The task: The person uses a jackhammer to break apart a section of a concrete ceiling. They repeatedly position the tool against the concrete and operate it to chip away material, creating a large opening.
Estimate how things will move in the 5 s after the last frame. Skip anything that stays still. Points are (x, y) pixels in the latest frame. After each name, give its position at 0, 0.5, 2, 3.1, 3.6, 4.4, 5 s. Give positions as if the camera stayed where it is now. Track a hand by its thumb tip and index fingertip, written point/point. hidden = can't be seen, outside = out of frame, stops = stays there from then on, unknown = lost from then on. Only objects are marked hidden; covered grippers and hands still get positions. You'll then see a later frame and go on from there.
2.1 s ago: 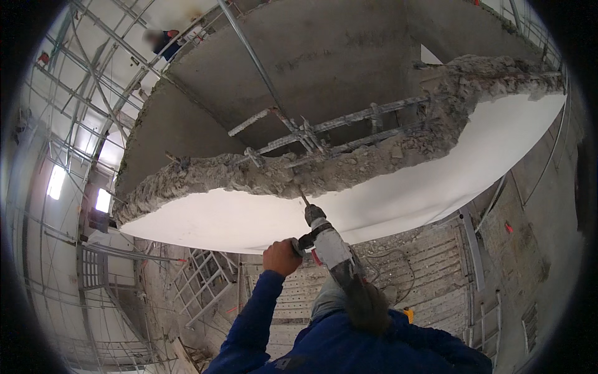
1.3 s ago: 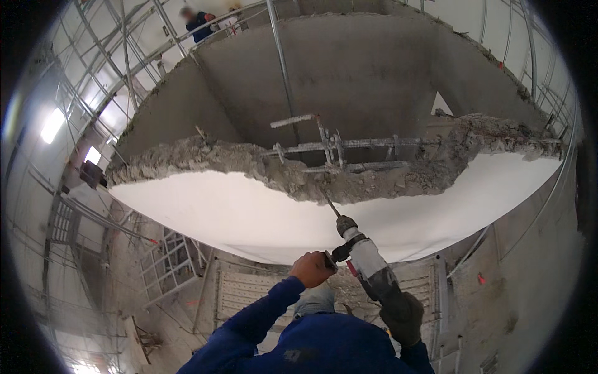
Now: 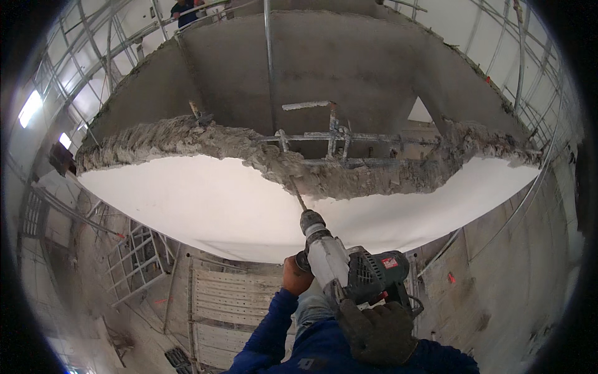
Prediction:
grey and black electric jackhammer with chisel bit: (341, 266) (334, 265) (403, 247) (320, 283) (312, 276) (302, 265) (301, 258)
left hand: (318, 263)/(315, 260) (310, 261)/(309, 257) (376, 269)/(363, 274) (287, 279)/(279, 273) (284, 258)/(277, 255) (268, 251)/(262, 249) (272, 247)/(263, 245)
right hand: (353, 336)/(347, 306) (341, 337)/(333, 304) (439, 281)/(437, 247) (319, 337)/(345, 312) (310, 319)/(326, 294) (316, 312)/(320, 287) (304, 306)/(314, 273)

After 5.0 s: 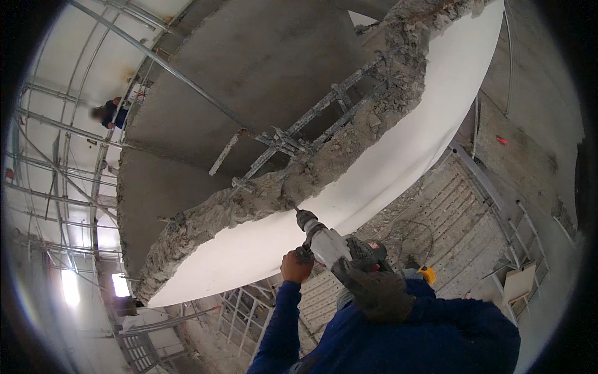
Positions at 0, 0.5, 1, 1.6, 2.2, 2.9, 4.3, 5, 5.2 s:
grey and black electric jackhammer with chisel bit: (337, 253) (343, 257) (344, 263) (376, 289) (359, 274) (365, 267) (365, 228) (399, 210) (361, 201)
left hand: (312, 255)/(305, 257) (317, 261)/(313, 259) (311, 270)/(300, 267) (344, 298)/(331, 297) (324, 277)/(311, 275) (331, 272)/(319, 268) (336, 244)/(324, 242) (369, 235)/(355, 234) (331, 219)/(320, 220)
right hand: (358, 299)/(347, 270) (363, 298)/(368, 273) (366, 306)/(374, 287) (397, 332)/(401, 315) (374, 317)/(382, 300) (376, 308)/(384, 287) (393, 258)/(393, 249) (433, 246)/(432, 230) (391, 229)/(387, 210)

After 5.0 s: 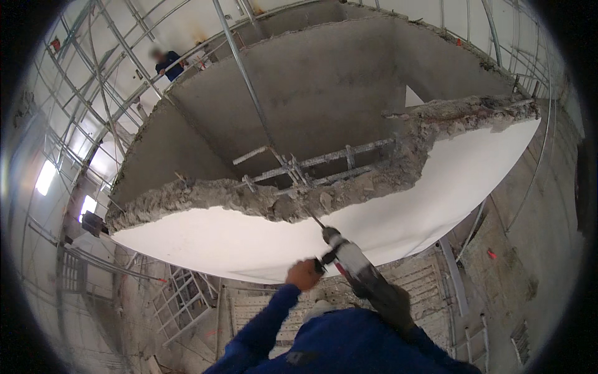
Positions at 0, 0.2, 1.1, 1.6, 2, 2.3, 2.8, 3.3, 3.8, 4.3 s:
grey and black electric jackhammer with chisel bit: (356, 264) (330, 243) (335, 260) (328, 246) (333, 246) (323, 256) (326, 251) (313, 236) (328, 245) (355, 277)
left hand: (324, 272)/(313, 268) (300, 248)/(292, 244) (309, 270)/(301, 268) (303, 256)/(296, 254) (310, 249)/(305, 248) (293, 244)/(291, 241) (303, 248)/(301, 246) (308, 246)/(307, 242) (307, 253)/(307, 248) (322, 290)/(311, 289)
right hand: (371, 303)/(375, 289) (342, 274)/(346, 258) (348, 304)/(360, 291) (341, 287)/(351, 278) (345, 286)/(353, 278) (307, 267)/(301, 260) (282, 266)/(277, 260) (265, 263)/(263, 256) (280, 264)/(279, 255) (370, 319)/(378, 306)

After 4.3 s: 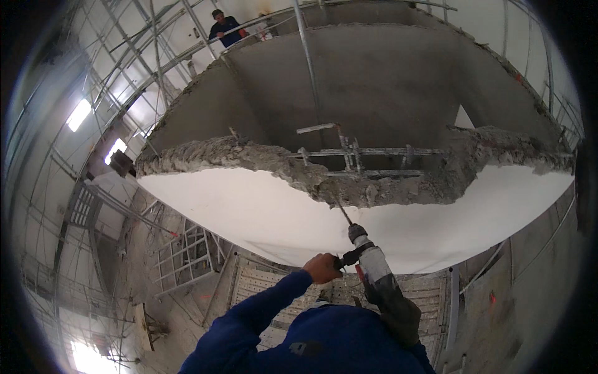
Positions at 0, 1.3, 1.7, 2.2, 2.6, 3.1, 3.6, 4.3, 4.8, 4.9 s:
grey and black electric jackhammer with chisel bit: (377, 269) (335, 262) (341, 253) (343, 248) (335, 257) (341, 269) (347, 235) (387, 271) (373, 197) (355, 183)
left hand: (341, 274)/(330, 271) (307, 255)/(296, 249) (309, 256)/(302, 247) (310, 249)/(306, 244) (304, 253)/(299, 250) (312, 261)/(313, 259) (319, 242)/(317, 237) (355, 289)/(347, 285) (365, 229)/(359, 240) (359, 219)/(353, 231)
right hand: (379, 314)/(390, 304) (338, 305)/(343, 296) (340, 262)/(345, 252) (336, 247)/(341, 236) (341, 298)/(344, 288) (340, 288)/(343, 276) (343, 247)/(347, 233) (399, 318)/(410, 302) (413, 239)/(394, 190) (393, 215)/(366, 168)

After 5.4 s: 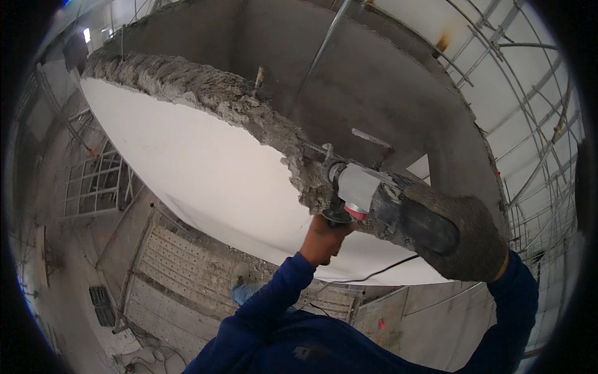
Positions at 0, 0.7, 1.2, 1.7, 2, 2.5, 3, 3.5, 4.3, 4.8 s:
grey and black electric jackhammer with chisel bit: (376, 198) (419, 218) (399, 195) (388, 185) (386, 182) (376, 177) (359, 229) (348, 299) (392, 287) (307, 311)
left hand: (356, 222)/(346, 231) (385, 257)/(377, 268) (373, 244)/(364, 259) (369, 234)/(358, 247) (367, 234)/(355, 248) (354, 231)/(345, 242) (341, 254)/(333, 261) (310, 289)/(297, 284) (326, 302)/(320, 298) (258, 294)/(258, 289)
right hand: (418, 240)/(410, 197) (467, 269)/(471, 214) (467, 250)/(449, 192) (447, 223)/(437, 157) (435, 216)/(419, 141) (426, 215)/(410, 131) (386, 317)/(387, 253) (353, 350)/(377, 320) (413, 352)/(443, 302) outside/(330, 357)

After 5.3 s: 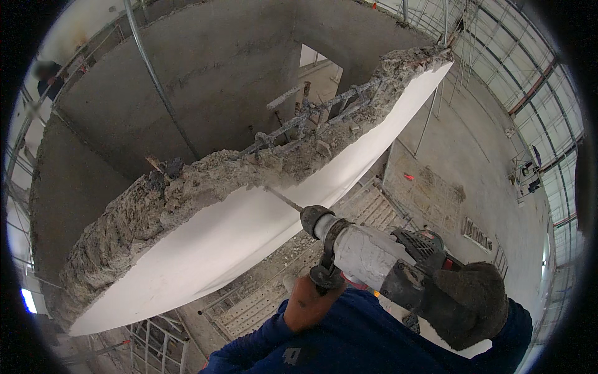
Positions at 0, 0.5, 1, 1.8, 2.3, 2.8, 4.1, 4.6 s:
grey and black electric jackhammer with chisel bit: (383, 266) (369, 272) (357, 279) (322, 281) (313, 279) (306, 256) (335, 211) (357, 264)
left hand: (342, 284)/(338, 280) (329, 291)/(324, 280) (316, 284)/(311, 281) (273, 278)/(266, 276) (265, 270)/(256, 268) (260, 245)/(249, 244) (322, 223)/(319, 230) (317, 271)/(305, 267)
right hand: (425, 325)/(425, 286) (409, 341)/(409, 307) (398, 341)/(395, 312) (356, 334)/(361, 303) (343, 334)/(354, 304) (334, 308)/(348, 278) (375, 266)/(357, 245) (375, 308)/(389, 280)

